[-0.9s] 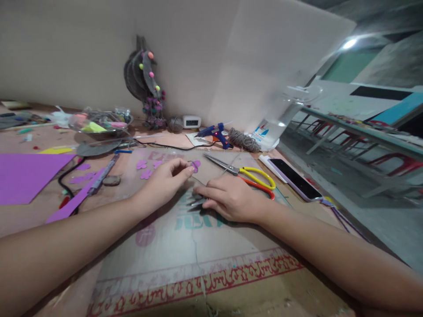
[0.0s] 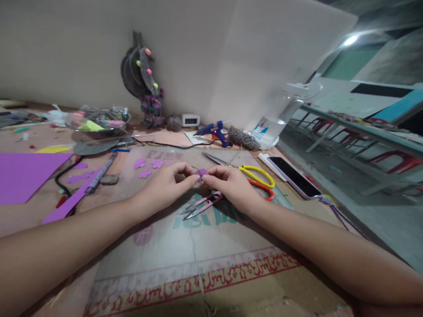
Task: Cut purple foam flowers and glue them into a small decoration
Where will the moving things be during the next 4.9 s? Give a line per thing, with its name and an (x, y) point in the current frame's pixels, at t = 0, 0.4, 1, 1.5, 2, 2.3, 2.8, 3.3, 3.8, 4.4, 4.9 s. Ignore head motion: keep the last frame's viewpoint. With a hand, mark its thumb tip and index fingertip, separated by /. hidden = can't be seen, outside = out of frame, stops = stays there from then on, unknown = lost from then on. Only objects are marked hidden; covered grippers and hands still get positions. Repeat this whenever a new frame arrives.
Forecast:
purple foam flower on twine: (202, 174) (201, 175) (202, 175) (199, 171) (201, 173) (201, 176) (197, 167) stops
pink thread snips: (202, 205) (202, 205) (202, 205) (202, 205) (202, 205) (202, 205) (202, 205) (202, 207) (215, 169) (210, 170) (214, 167)
left hand: (200, 177)/(196, 181) (199, 177)/(195, 182) (200, 179)/(196, 184) (198, 174)/(195, 179) (199, 176)/(195, 181) (200, 178)/(196, 184) (196, 170)/(192, 174) stops
right hand: (200, 178)/(202, 180) (201, 177)/(202, 178) (201, 178)/(203, 180) (206, 167)/(207, 174) (206, 168)/(203, 165) (201, 177)/(204, 179) (205, 185)/(206, 187) (209, 191)/(199, 192) (208, 174)/(206, 161) (207, 174)/(205, 165) (210, 171)/(207, 164)

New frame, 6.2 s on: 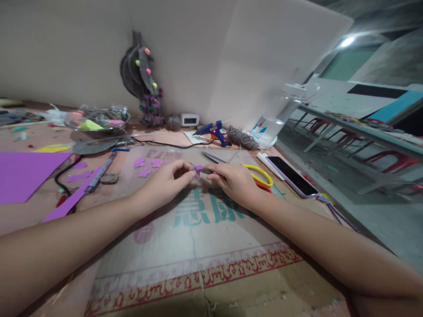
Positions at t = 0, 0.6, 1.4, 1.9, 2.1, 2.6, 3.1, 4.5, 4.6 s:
purple foam flower on twine: (198, 170) (196, 167) (189, 157) (196, 165) (201, 171) (198, 177) (199, 175) (197, 167) (198, 168)
pink thread snips: (209, 172) (210, 168) (195, 203) (193, 208) stops
left hand: (196, 172)/(192, 179) (195, 170)/(192, 176) (190, 160)/(187, 166) (195, 168)/(192, 173) (198, 174)/(196, 180) (194, 173)/(202, 158) (193, 171)/(198, 165) (194, 167)/(194, 170) (194, 167)/(195, 171)
right hand: (206, 174)/(203, 169) (207, 173)/(205, 165) (194, 205)/(193, 194) (208, 170)/(203, 169) (204, 172)/(201, 175) (202, 174)/(205, 183) (202, 173)/(204, 181) (231, 149)/(229, 144) (230, 148)/(228, 141)

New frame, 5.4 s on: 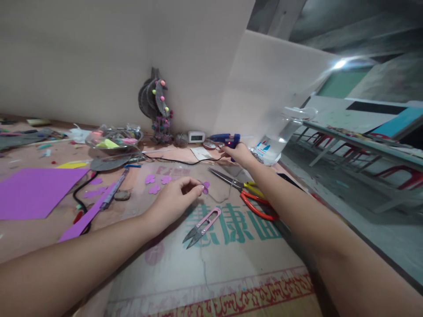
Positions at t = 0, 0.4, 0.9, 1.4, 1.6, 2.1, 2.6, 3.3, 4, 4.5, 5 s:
purple foam flower on twine: (206, 187) (203, 183) (200, 179) (200, 178) (200, 178) (200, 178) (200, 178) (199, 178) (200, 178) stops
blue hot glue gun: (226, 140) (246, 163) (242, 184) (239, 185) (239, 185) (238, 185) (238, 184) (238, 186) (238, 184) (236, 184) (244, 153)
left hand: (203, 187)/(202, 192) (200, 183)/(198, 189) stops
right hand: (222, 149)/(221, 150) (238, 168)/(237, 182) (231, 189)/(230, 197) (227, 191)/(226, 193) (227, 191)/(225, 187) (226, 191)/(224, 191) (228, 190)/(225, 190) (227, 191)/(225, 190) (227, 190)/(226, 190) (226, 190)/(228, 195) (236, 159)/(235, 159)

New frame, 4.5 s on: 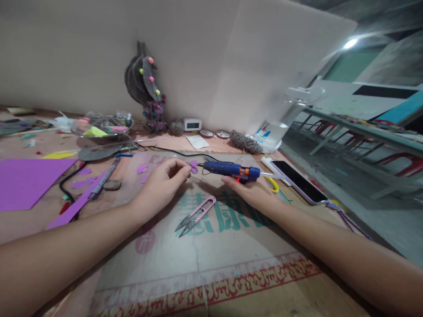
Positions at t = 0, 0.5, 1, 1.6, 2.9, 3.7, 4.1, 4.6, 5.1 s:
purple foam flower on twine: (194, 166) (195, 168) (195, 168) (196, 168) (203, 172) (201, 175) (199, 180) (198, 182) (201, 177)
blue hot glue gun: (231, 170) (240, 138) (216, 135) stops
left hand: (192, 167)/(189, 173) (194, 168)/(191, 174) (194, 168)/(192, 174) (195, 168)/(193, 175) (202, 178)/(200, 186) (200, 178)/(194, 180) (196, 173)/(192, 176) (195, 173)/(192, 176) (198, 175)/(195, 179)
right hand: (221, 178)/(223, 183) (233, 144)/(232, 145) (215, 140)/(218, 139) (197, 173)/(196, 174) (208, 169)/(208, 175) (206, 172)/(207, 178) (203, 178)/(205, 184) (203, 179)/(203, 185) (206, 175)/(208, 182)

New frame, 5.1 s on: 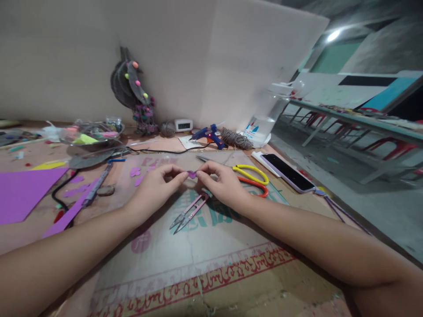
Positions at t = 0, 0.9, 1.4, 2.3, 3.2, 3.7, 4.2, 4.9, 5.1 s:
left hand: (189, 173)/(187, 178) (190, 175)/(188, 181) (191, 176)/(190, 180) (189, 178)/(188, 180) (181, 165)/(182, 168) (179, 163)/(184, 159) (191, 175)/(191, 179) (190, 177)/(187, 183) (191, 179)/(186, 185)

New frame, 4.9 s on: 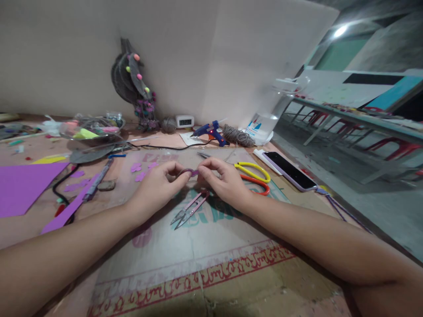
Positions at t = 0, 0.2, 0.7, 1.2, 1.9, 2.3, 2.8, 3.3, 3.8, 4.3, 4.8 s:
pink thread snips: (190, 209) (190, 209) (190, 209) (190, 209) (190, 209) (190, 209) (190, 209) (190, 209) (190, 209) (186, 210) (208, 167)
right hand: (199, 167)/(199, 173) (196, 171)/(196, 172) (195, 174)/(194, 177) (193, 175)/(191, 172) (194, 171)/(200, 176) (193, 171)/(199, 176) (242, 123)/(230, 129) (208, 160)/(208, 168) (206, 165)/(216, 177) (193, 210)/(185, 207) (209, 170)/(202, 161)

